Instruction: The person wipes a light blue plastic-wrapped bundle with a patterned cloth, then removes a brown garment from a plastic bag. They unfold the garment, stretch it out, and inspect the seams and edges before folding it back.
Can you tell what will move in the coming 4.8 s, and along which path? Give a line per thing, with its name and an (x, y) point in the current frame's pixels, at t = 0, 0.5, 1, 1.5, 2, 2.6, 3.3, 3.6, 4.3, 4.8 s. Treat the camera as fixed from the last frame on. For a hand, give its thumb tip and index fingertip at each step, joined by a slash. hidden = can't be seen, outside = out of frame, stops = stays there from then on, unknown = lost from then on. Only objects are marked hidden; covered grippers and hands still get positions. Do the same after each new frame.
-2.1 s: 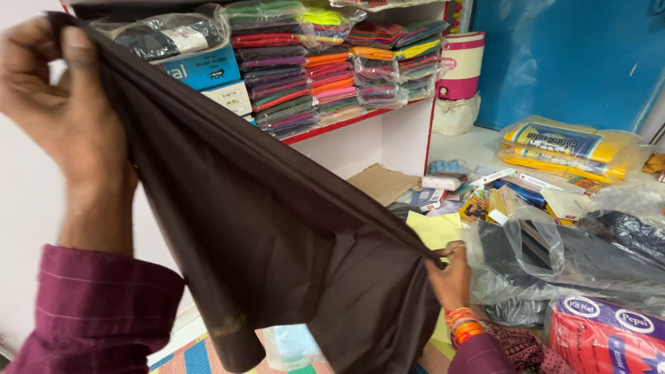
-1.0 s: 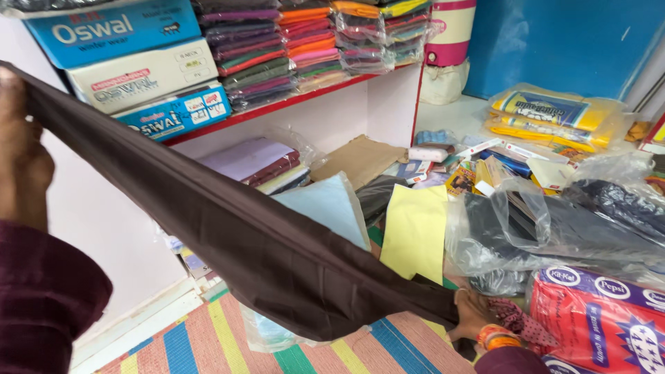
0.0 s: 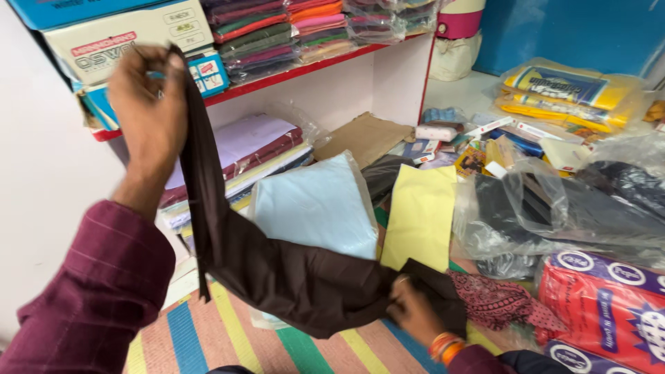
dark brown garment: (275, 275) (296, 245) (288, 202) (278, 188) (313, 223) (351, 262) (326, 230) (306, 213) (344, 249) (286, 261)
left hand: (172, 61)/(165, 59) (94, 21)/(89, 18) outside outside (162, 141)/(168, 140) (336, 177)/(333, 170) (250, 116)/(246, 108) (201, 101)/(201, 94) (207, 140)/(200, 141) (347, 208)/(346, 209)
right hand: (390, 307)/(398, 289) (456, 215)/(482, 218) (350, 194)/(376, 181) (390, 171)/(410, 171) (384, 150)/(409, 143) (367, 183)/(386, 168) (408, 214)/(429, 202) (449, 211)/(472, 207) (447, 182)/(464, 170) (379, 218)/(400, 204)

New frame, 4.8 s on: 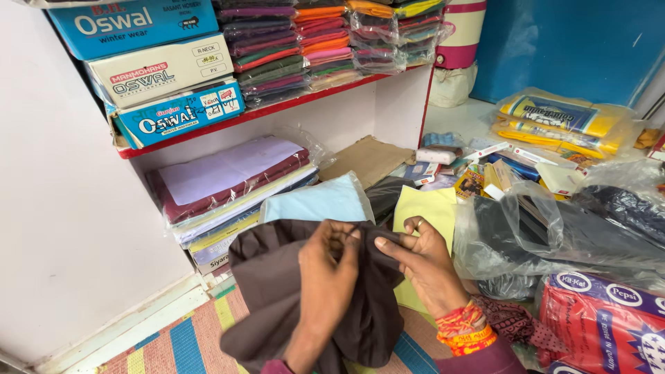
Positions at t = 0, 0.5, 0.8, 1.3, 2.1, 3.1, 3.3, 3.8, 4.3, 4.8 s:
dark brown garment: (291, 286) (292, 299) (295, 302) (299, 305) (361, 288) (438, 240) (443, 235) (438, 232) (446, 215) (379, 237)
left hand: (353, 232)/(352, 233) (367, 257)/(364, 252) (372, 260)/(369, 252) (376, 274)/(371, 251) (326, 269)/(321, 249) (333, 311)/(296, 265) (342, 319)/(311, 282) (331, 314)/(317, 280) (319, 283)/(304, 283) (244, 200)/(233, 175)
right hand: (383, 243)/(403, 229) (377, 253)/(396, 242) (381, 257)/(393, 243) (384, 256)/(396, 247) (426, 232)/(446, 228) (533, 92)/(567, 98) (526, 93)/(561, 93) (524, 83)/(556, 80) (547, 69)/(579, 71) (527, 129)/(547, 127)

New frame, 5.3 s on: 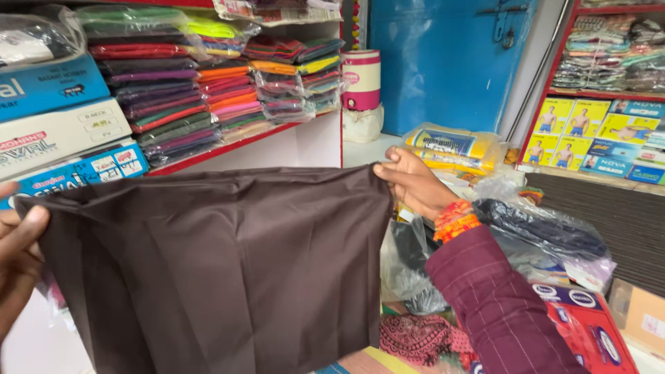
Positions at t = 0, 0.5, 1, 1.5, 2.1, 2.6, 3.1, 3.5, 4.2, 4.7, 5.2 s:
dark brown garment: (229, 270) (228, 288) (227, 293) (239, 302) (268, 329) (265, 337) (262, 336) (265, 352) (270, 343) (271, 330) (302, 335)
left hand: (38, 220)/(24, 205) (57, 256)/(54, 249) (122, 239)/(112, 241) (161, 242)/(155, 250) (242, 228)/(236, 233) (237, 242)/(236, 243) (241, 247)/(240, 247) (243, 250)/(244, 247) (243, 278)/(248, 251) (219, 286)/(223, 260) (255, 345)/(262, 302)
right hand: (381, 166)/(394, 159) (365, 185)/(377, 179) (315, 196)/(322, 186) (280, 210)/(287, 202) (248, 228)/(264, 216) (253, 237)/(276, 228) (258, 245)/(280, 244) (256, 247)/(277, 246) (259, 252)/(282, 250) (313, 267)/(330, 258) (331, 261)/(346, 248)

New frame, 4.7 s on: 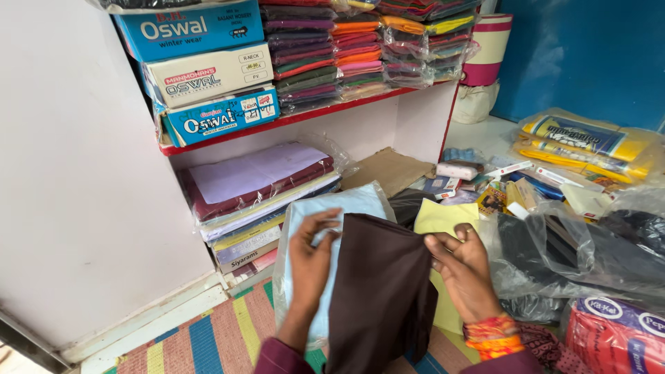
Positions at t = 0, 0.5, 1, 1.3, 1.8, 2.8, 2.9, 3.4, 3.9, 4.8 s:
dark brown garment: (379, 291) (419, 306) (418, 307) (419, 308) (420, 310) (411, 306) (403, 293) (381, 249) (351, 253) (349, 266)
left hand: (339, 236)/(346, 213) (375, 302)/(385, 263) (376, 309)/(389, 271) (376, 304)/(389, 266) (384, 307)/(393, 269) (365, 288)/(348, 271) (361, 263)/(343, 255) (311, 186)/(308, 172) (283, 150)/(279, 148) (309, 220)/(298, 200)
right hand: (434, 241)/(454, 235) (458, 239)/(479, 229) (462, 236)/(482, 225) (465, 234)/(482, 224) (458, 239)/(477, 225) (483, 221)/(506, 215) (479, 206)/(506, 201) (450, 147)/(480, 140) (407, 151)/(428, 144) (377, 193)/(389, 188)

